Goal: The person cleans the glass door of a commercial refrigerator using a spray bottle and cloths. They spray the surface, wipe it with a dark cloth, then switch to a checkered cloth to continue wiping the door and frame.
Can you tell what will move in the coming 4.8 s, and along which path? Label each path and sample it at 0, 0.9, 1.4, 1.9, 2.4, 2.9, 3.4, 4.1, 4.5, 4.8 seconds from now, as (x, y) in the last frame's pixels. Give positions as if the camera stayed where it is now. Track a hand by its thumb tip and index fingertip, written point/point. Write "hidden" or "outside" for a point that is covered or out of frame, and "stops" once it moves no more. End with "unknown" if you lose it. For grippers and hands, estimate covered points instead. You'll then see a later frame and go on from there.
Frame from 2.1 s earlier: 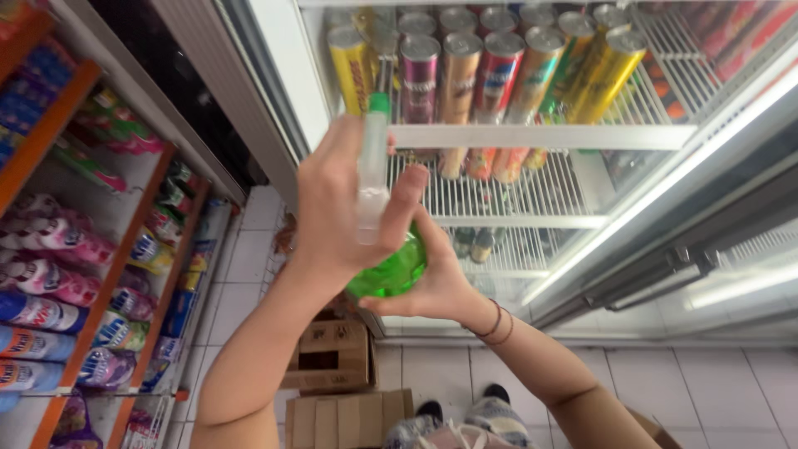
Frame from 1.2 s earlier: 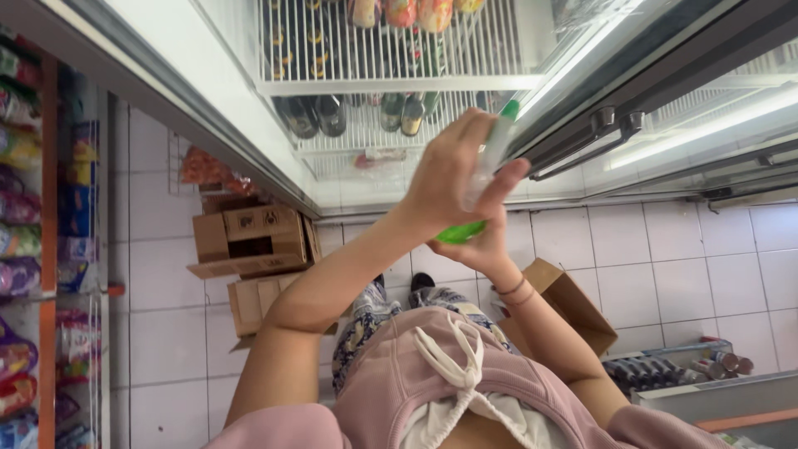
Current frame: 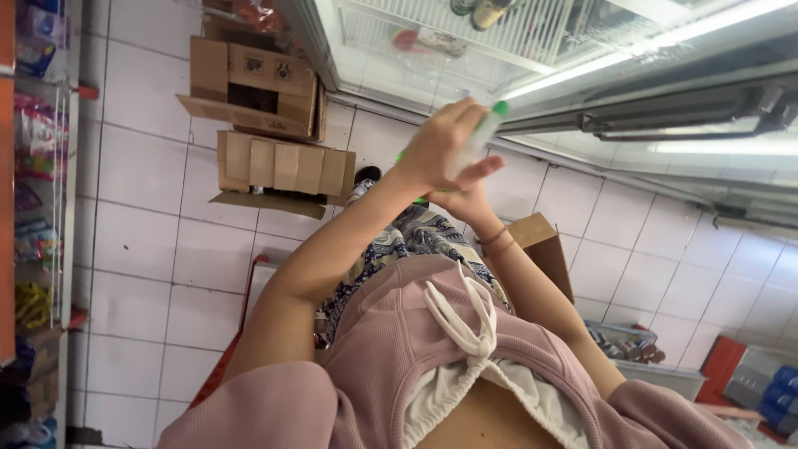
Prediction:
green spray bottle: (451, 168) (254, 178) (250, 185) (264, 172) (264, 173) (218, 172) hidden hidden hidden hidden
left hand: (499, 164)/(492, 121) (265, 192)/(255, 186) (277, 184)/(265, 186) (283, 169)/(270, 171) (283, 169)/(252, 182) (270, 153)/(235, 125) (422, 92)/(453, 30) (730, 443)/outside outside outside
right hand: (421, 195)/(429, 149) (294, 193)/(253, 155) (281, 178)/(265, 160) (284, 178)/(274, 164) (281, 180)/(271, 166) (271, 138)/(258, 118) (455, 71)/(467, 30) (692, 418)/(721, 423) outside outside

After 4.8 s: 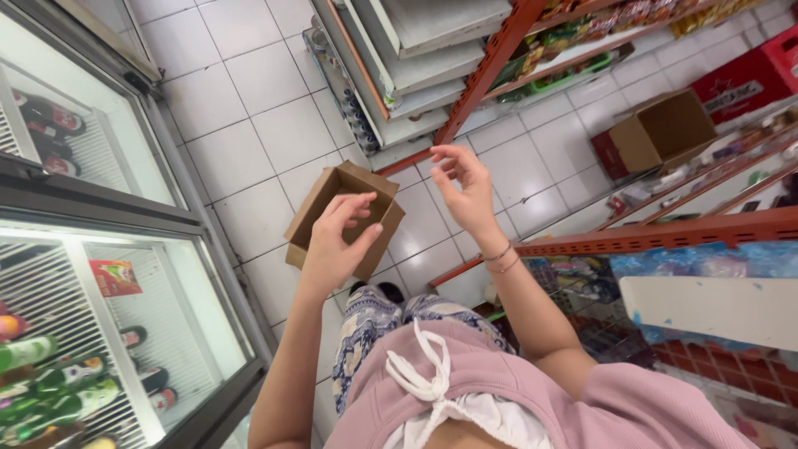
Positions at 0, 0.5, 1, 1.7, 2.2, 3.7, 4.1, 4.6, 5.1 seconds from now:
left hand: (378, 228)/(374, 195) (355, 125)/(358, 93) outside outside outside outside unknown
right hand: (433, 170)/(432, 151) (440, 86)/(444, 75) (430, 12)/(432, 2) outside (415, 9)/(389, 9) outside unknown

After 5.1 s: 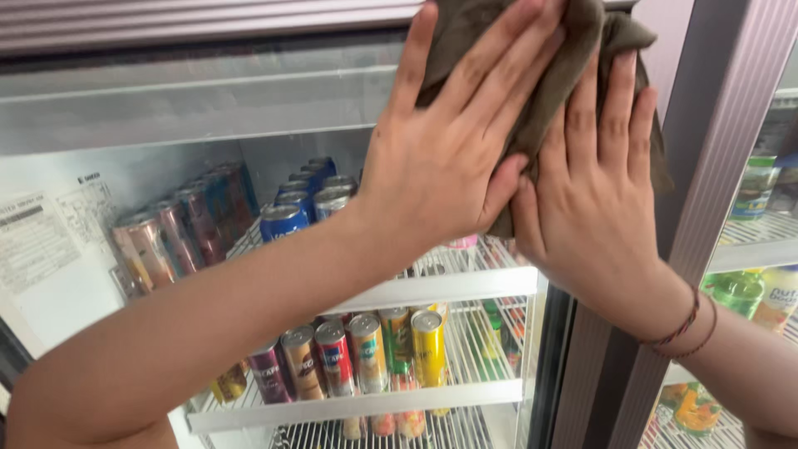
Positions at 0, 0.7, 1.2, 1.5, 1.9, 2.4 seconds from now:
dark olive cloth: (549, 94) (434, 101) (307, 145) (195, 111) (88, 207) outside
left hand: (527, 156)/(542, 36) (413, 163)/(408, 39) (293, 202)/(272, 92) (179, 141)/(171, 70) (73, 231)/(19, 164) outside
right hand: (522, 170)/(562, 72) (420, 179)/(441, 80) (313, 221)/(331, 124) (197, 164)/(206, 63) (104, 258)/(100, 167) outside

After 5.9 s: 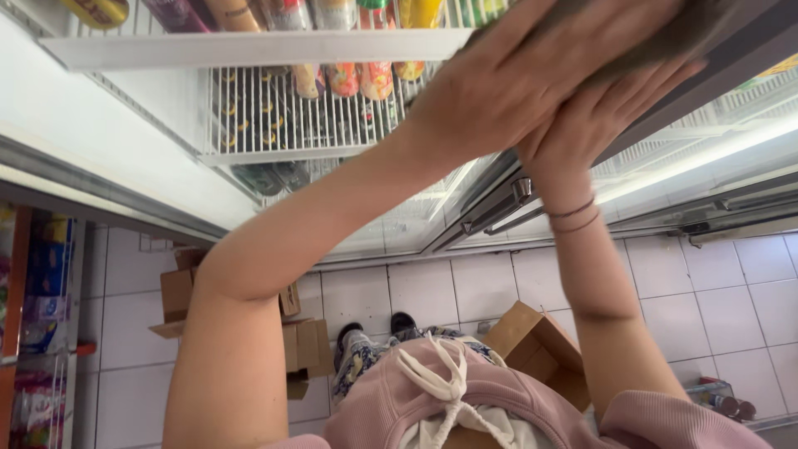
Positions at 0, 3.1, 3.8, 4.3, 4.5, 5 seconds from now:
dark olive cloth: (623, 50) (171, 177) (256, 199) (288, 214) (302, 224) (297, 234)
right hand: (536, 99)/(635, 61) (183, 197)/(175, 163) (280, 228)/(290, 196) (312, 230)/(320, 208) (324, 240)/(327, 222) (337, 263)/(334, 242)

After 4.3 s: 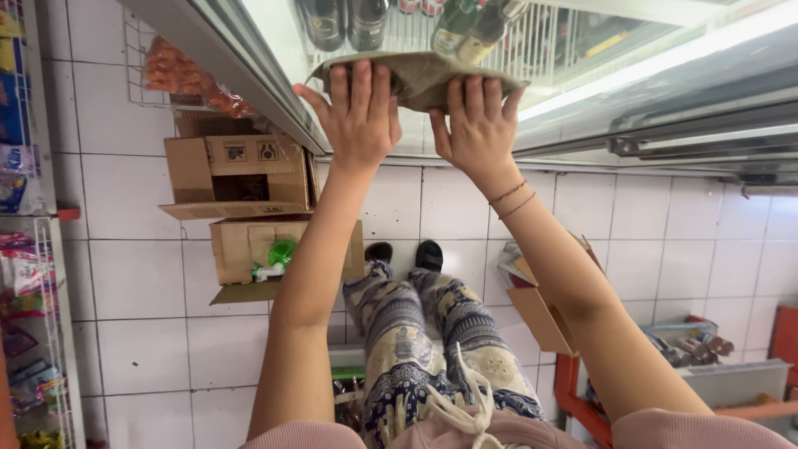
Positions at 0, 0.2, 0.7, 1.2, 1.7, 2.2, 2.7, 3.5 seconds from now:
dark olive cloth: (418, 77) (409, 99) (400, 113) (490, 93) (590, 71) (645, 50) (611, 53) (547, 126)
left hand: (390, 91)/(381, 61) (388, 113)/(376, 93) (426, 128)/(376, 105) (504, 106)/(523, 100) (583, 114)/(622, 103) (652, 88)/(703, 68) (637, 87)/(681, 68) (536, 144)/(562, 141)
right hand: (438, 110)/(460, 75) (430, 127)/(442, 101) (438, 163)/(442, 133) (545, 157)/(570, 141) (574, 135)/(620, 136) (578, 137)/(632, 140) (578, 139)/(625, 145) (544, 177)/(572, 167)

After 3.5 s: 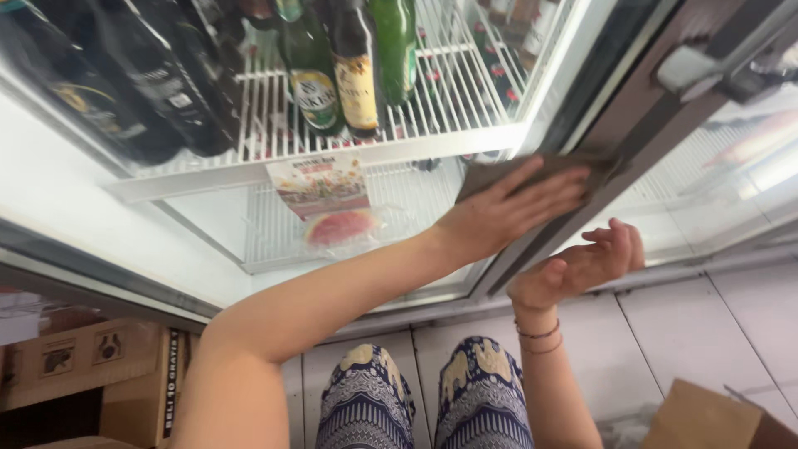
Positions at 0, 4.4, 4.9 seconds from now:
dark olive cloth: (530, 181) hidden (285, 331)
right hand: (565, 262)/(620, 222) (306, 353)/(297, 343) (327, 362)/(318, 352)

